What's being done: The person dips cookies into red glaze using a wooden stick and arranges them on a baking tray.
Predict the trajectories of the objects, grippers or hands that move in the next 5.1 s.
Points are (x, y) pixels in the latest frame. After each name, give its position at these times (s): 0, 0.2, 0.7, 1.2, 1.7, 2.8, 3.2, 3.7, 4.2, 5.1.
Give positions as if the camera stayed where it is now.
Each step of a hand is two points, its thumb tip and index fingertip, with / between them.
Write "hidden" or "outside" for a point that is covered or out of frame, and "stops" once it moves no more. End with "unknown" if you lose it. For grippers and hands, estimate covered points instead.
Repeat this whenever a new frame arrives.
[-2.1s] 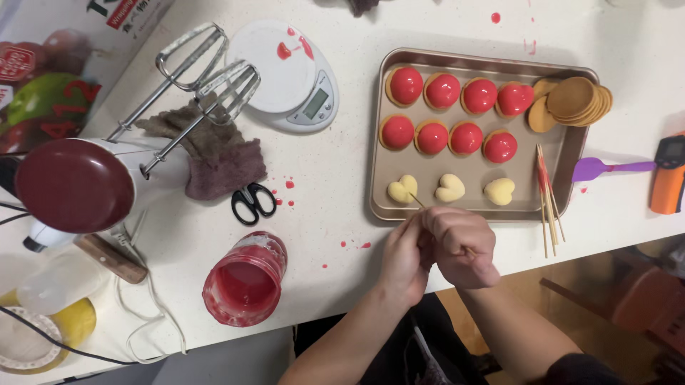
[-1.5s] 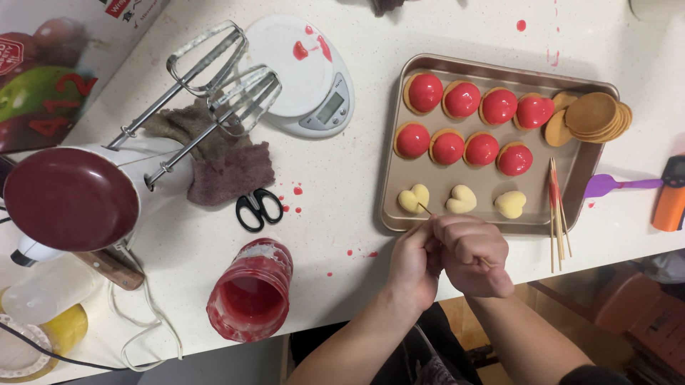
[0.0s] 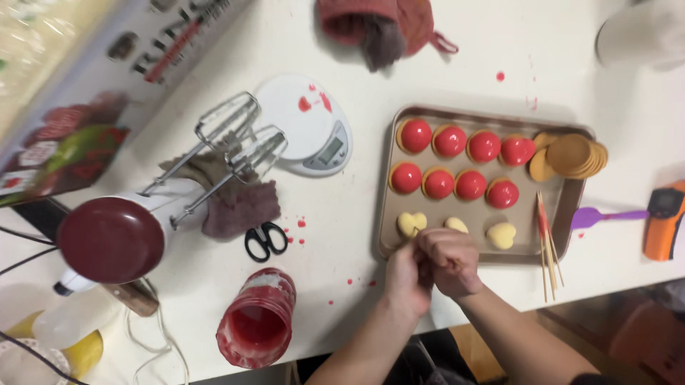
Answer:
heart-shaped cookie: (412, 224) (412, 224) (297, 269) (284, 300) (272, 329) (338, 325) (334, 315) (332, 306) (343, 302) (333, 300)
wooden skewer: (417, 236) (432, 234) (376, 312) (330, 348) (285, 383) outside (377, 373) (356, 361) (351, 346) (347, 353)
left hand: (416, 232)/(425, 238) (422, 224)/(427, 236) (328, 341)/(344, 327) (277, 314)/(243, 281) (280, 309)/(238, 274) (255, 288)/(246, 271) (278, 312)/(263, 268) (276, 310)/(264, 268) stops
right hand: (463, 269)/(454, 260) (495, 316)/(448, 266) (416, 322)/(395, 317) (288, 322)/(291, 309) outside/(293, 368) outside (382, 381)/(383, 368) (353, 363)/(363, 354) (335, 350)/(356, 335) (345, 361)/(359, 348)

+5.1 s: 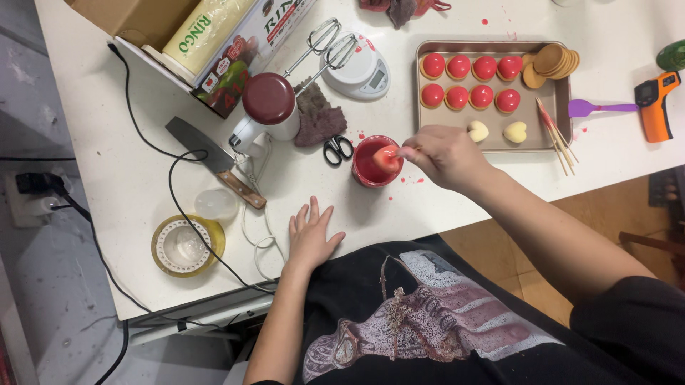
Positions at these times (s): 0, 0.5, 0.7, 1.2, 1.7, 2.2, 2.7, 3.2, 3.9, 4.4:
heart-shaped cookie: (387, 158) (400, 163) (414, 160) (403, 158) (411, 152) (400, 157) (389, 162) (397, 160) (390, 155) (391, 157)
wooden skewer: (401, 154) (408, 153) (410, 152) (416, 151) (423, 145) (396, 159) (367, 174) (380, 171) (372, 169) (372, 174)
round brown cookie: (548, 59) (548, 59) (548, 59) (548, 59) (548, 59) (548, 59) (548, 59) (525, 75) (472, 116) (430, 137)
left hand: (343, 236)/(331, 207) (343, 236)/(330, 207) (343, 235)/(330, 207) (342, 235)/(330, 206) (345, 206)/(336, 186) (408, 157)/(398, 150) (379, 169)/(377, 162) (389, 169)/(385, 159) stops
right hand: (401, 156)/(408, 152) (408, 161)/(415, 157) (422, 154)/(428, 151) (416, 152)/(425, 151) (430, 143)/(439, 145) (399, 165)/(405, 154) (552, 99)/(559, 90) (529, 75)/(535, 67) (480, 117)/(480, 113) (436, 151)/(438, 148)

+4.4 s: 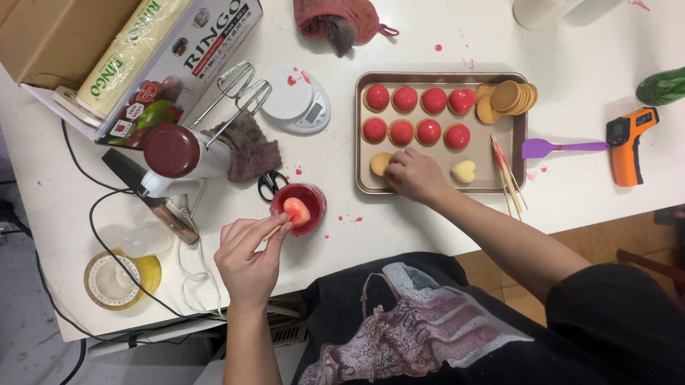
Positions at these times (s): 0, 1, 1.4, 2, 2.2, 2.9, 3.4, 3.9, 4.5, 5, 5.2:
heart-shaped cookie: (296, 211) (295, 217) (305, 224) (309, 224) (310, 221) (311, 209) (310, 209) (302, 211) (310, 206) (307, 208) (305, 210)
wooden skewer: (273, 231) (283, 228) (288, 234) (292, 234) (288, 235) (295, 230) (293, 231) (279, 231) (291, 219) (299, 211) (302, 208)
heart-shaped cookie: (423, 170) (423, 170) (423, 172) (424, 174) (436, 172) (457, 168) stops
round brown cookie: (505, 95) (505, 95) (505, 95) (505, 95) (505, 95) (513, 96) (427, 167) (416, 163) stops
left hand: (291, 224)/(282, 216) (292, 221)/(287, 216) (302, 230)/(300, 223) (305, 231)/(303, 225) (307, 230)/(304, 221) (308, 222)/(303, 213) (307, 223)/(302, 213) (295, 224)/(291, 214) (310, 209)/(307, 206) (312, 208)/(311, 206) (308, 210)/(306, 208)
right hand: (390, 176)/(391, 174) (414, 200)/(414, 191) (410, 176)/(412, 167) (419, 181)/(419, 159) (432, 181)/(432, 161) (506, 100)/(516, 86) (435, 163)/(438, 156) (511, 175)/(516, 172) (342, 232)/(336, 195) (401, 227)/(403, 206) (403, 226)/(404, 208)

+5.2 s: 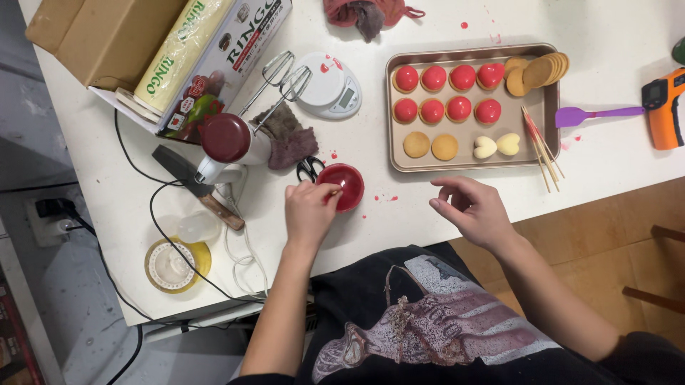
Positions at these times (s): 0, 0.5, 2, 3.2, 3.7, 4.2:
heart-shaped cookie: (341, 188) (339, 189) (313, 200) (334, 201) (355, 199) (339, 202)
wooden skewer: (335, 191) (321, 199) (323, 193) (345, 194) (365, 191) (346, 194)
left hand: (340, 193)/(338, 191) (335, 196)/(331, 190) (289, 239)/(286, 234) (295, 236)/(294, 230) stops
right hand: (434, 203)/(434, 186) (433, 206)/(432, 188) (330, 193)/(334, 187) (349, 205)/(347, 193) (368, 189)/(373, 181) (348, 191)/(349, 184)

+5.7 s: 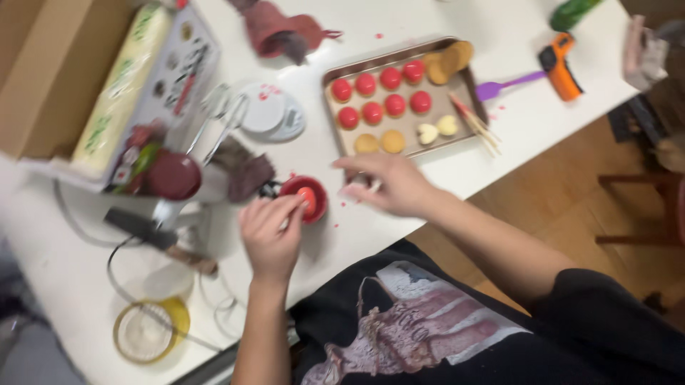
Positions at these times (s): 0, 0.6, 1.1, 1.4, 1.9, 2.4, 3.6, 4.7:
heart-shaped cookie: (305, 201) (296, 205) (293, 201) (295, 197) (292, 199) (289, 198) (285, 201) (281, 214)
wooden skewer: hidden (271, 225) (271, 225) (274, 225) (262, 232) (262, 232) (257, 236) (267, 230)
heart-shaped cookie: (427, 133) (427, 133) (427, 133) (427, 133) (427, 133) (427, 133) (427, 133) (364, 160)
red-tipped wooden skewer: hidden (469, 137) (461, 128) (445, 121) (423, 140) (418, 144) hidden (409, 145)
left hand: (303, 204)/(300, 201) (284, 217)/(275, 212) (282, 215)/(272, 210) (288, 215)/(279, 209) (275, 223)/(266, 214) (274, 222)/(264, 214) (271, 227)/(262, 217) (278, 220)/(270, 216)
right hand: (352, 191)/(345, 170) (478, 138)/(485, 143) (495, 111)/(484, 116) (492, 93)/(477, 105) (453, 130)/(450, 148) (448, 135)/(445, 154) (445, 138)/(441, 157) (445, 122)/(435, 134)

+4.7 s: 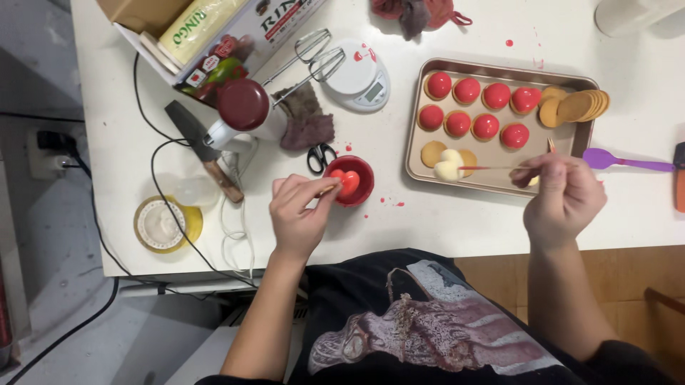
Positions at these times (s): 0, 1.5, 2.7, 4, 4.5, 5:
heart-shaped cookie: (344, 183) (324, 179) (322, 184) (326, 182) stops
wooden skewer: (324, 191) (295, 192) (281, 183) (286, 177) (290, 175) (293, 175)
heart-shaped cookie: (448, 165) (353, 183) (384, 182) (384, 177) (376, 180) (370, 187)
red-tipped wooden skewer: (501, 168) (365, 194) (425, 186) (426, 182) (426, 182) (421, 189)
left hand: (338, 187)/(334, 180) (318, 188)/(310, 182) (294, 180)/(287, 175) (297, 175)/(294, 172) (300, 174)/(297, 171) (304, 174)/(301, 170)
right hand: (556, 162)/(535, 169) (370, 202)/(367, 194) (465, 184)/(451, 187) (462, 180)/(452, 185) (474, 178)/(456, 182) (471, 185)/(452, 188)

